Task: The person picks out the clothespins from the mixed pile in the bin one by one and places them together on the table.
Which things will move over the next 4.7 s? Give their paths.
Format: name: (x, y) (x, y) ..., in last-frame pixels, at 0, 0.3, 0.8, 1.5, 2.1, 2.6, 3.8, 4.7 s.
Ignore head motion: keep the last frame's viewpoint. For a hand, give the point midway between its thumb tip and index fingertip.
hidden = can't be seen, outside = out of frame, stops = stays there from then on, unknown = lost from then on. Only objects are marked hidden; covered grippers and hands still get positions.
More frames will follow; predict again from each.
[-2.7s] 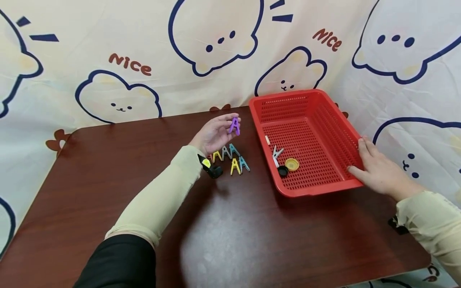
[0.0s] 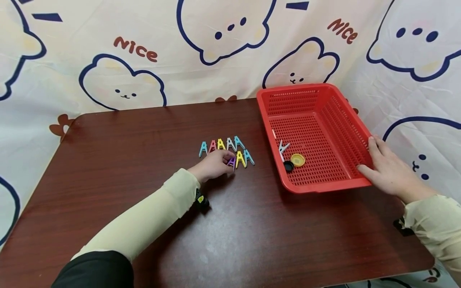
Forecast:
left hand: (231, 164) (229, 162) (231, 163) (233, 145) (279, 109) (311, 112) (297, 140) (294, 147)

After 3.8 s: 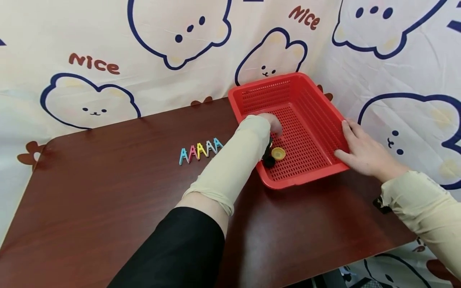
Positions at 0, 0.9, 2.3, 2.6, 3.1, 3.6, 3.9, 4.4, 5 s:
pale grey clothespin: hidden hidden (269, 105) (250, 107) (223, 126) (213, 135) (208, 134) (201, 139) (194, 144)
left hand: (274, 134) (272, 141) (264, 94) (245, 97) (218, 117) (206, 130) (201, 128) (190, 134) (186, 135)

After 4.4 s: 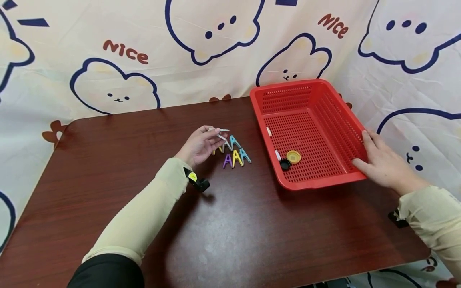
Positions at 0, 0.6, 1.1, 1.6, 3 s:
pale grey clothespin: (222, 135) (215, 139) (204, 148) (209, 164) (213, 165)
left hand: (212, 129) (208, 130) (202, 138) (208, 153) (210, 158)

